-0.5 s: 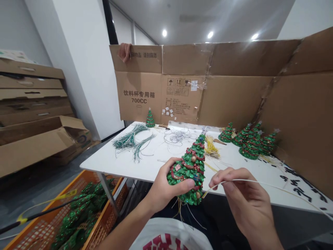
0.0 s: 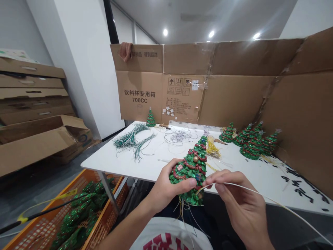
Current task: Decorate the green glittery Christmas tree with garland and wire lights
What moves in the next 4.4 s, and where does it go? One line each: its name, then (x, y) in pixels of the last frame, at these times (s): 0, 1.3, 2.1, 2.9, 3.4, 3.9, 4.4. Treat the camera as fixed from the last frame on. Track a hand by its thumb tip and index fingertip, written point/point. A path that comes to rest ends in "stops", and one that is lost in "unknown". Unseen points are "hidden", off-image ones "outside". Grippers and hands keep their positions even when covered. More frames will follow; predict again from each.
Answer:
decorated green glittery Christmas tree: (192, 172) (191, 170) (190, 166) (195, 165) (195, 161) stops
thin white light wire: (259, 193) (244, 210) (238, 174) (225, 165) (220, 168) (217, 168) (212, 164)
left hand: (198, 181)/(189, 165) (196, 176)/(191, 165) (194, 167)/(191, 165) (189, 177)/(194, 165) (190, 164)/(193, 158) (190, 175)/(195, 171) (191, 176)/(195, 179)
right hand: (216, 183)/(215, 183) (210, 189)/(209, 190) (206, 175)/(205, 175) (210, 168)/(209, 171) (204, 173)/(208, 163) (202, 174)/(208, 164) (200, 173)/(208, 166)

